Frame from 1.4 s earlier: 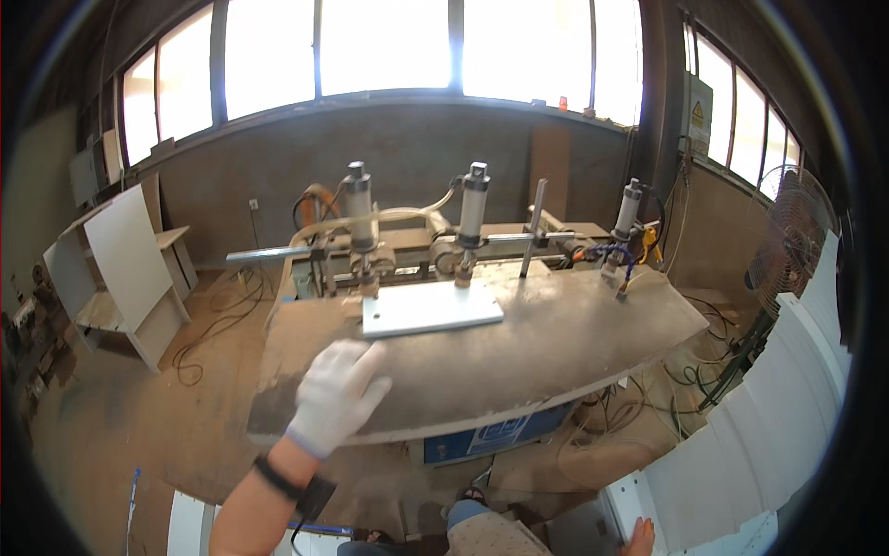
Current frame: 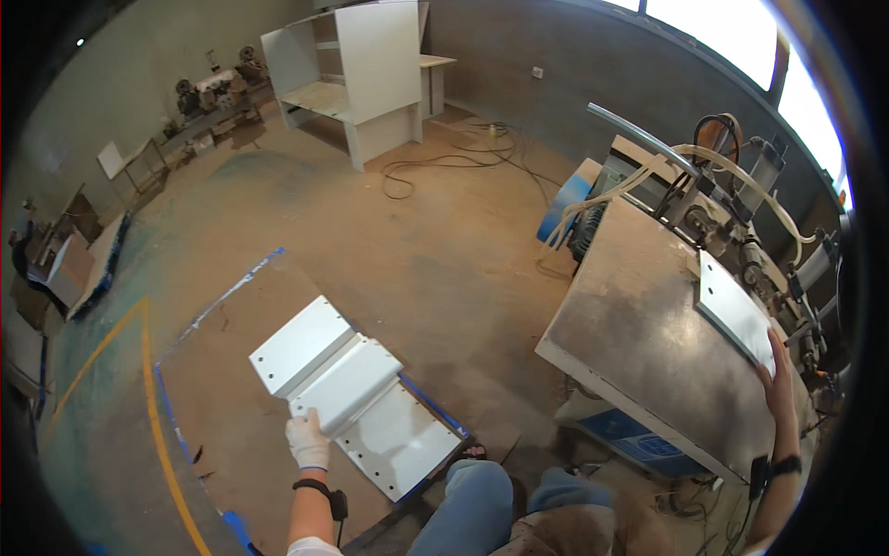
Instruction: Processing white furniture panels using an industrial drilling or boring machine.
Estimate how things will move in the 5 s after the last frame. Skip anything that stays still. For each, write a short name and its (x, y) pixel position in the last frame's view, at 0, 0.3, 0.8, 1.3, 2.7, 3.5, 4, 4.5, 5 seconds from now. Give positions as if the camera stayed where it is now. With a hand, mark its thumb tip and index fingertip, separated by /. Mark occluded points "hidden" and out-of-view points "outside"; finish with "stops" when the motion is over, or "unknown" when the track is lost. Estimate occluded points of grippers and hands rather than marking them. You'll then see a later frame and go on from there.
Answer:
white drilled furniture panel: (735, 310) (741, 316) (741, 316) (742, 326) (384, 393) hidden hidden hidden hidden
white drilled furniture panel: hidden hidden outside hidden (733, 310) (735, 320) (459, 479) (334, 375) hidden
white drilled furniture panel: hidden hidden hidden hidden outside hidden (739, 312) stops
left hand: (314, 431)/(316, 416) (338, 419)/(321, 398) (727, 348)/(739, 315) (717, 344)/(703, 311) (424, 410)/(419, 387) (715, 339)/(701, 303) (364, 466)/(378, 452) (309, 417)/(304, 407) (514, 367)/(520, 325)

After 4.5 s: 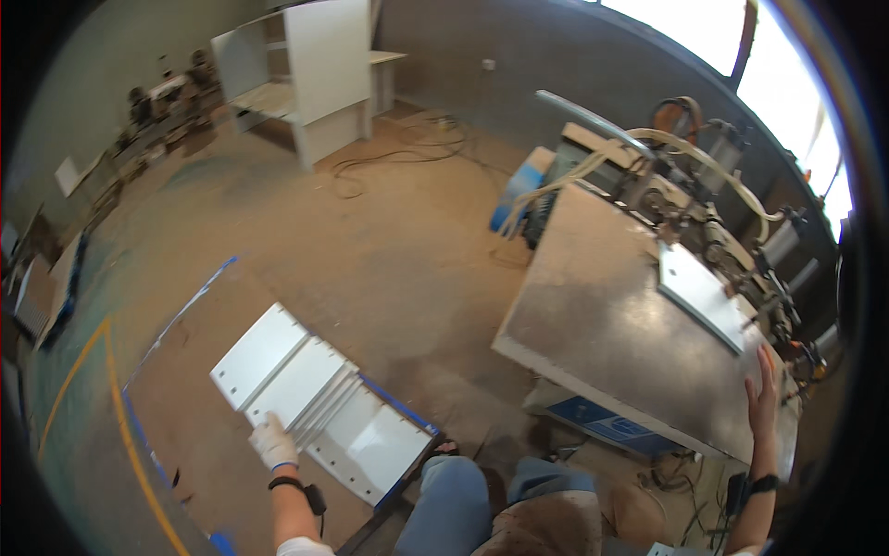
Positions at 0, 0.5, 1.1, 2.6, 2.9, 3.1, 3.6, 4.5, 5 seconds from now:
white drilled furniture panel: (702, 296) (702, 296) (705, 290) (334, 393) hidden hidden hidden hidden hidden
white drilled furniture panel: hidden outside (777, 489) (714, 295) stops
left hand: (278, 430)/(272, 420) (471, 364)/(472, 322) (669, 291)/(655, 270) (354, 424)/(336, 403) (647, 348)/(665, 317) (656, 294)/(648, 273) (712, 464)/(725, 455) (693, 529)/(680, 533) (638, 537)/(650, 525)
right hand: (751, 383)/(762, 349) outside (745, 529)/(760, 517) (696, 551)/(712, 542) outside outside outside outside outside

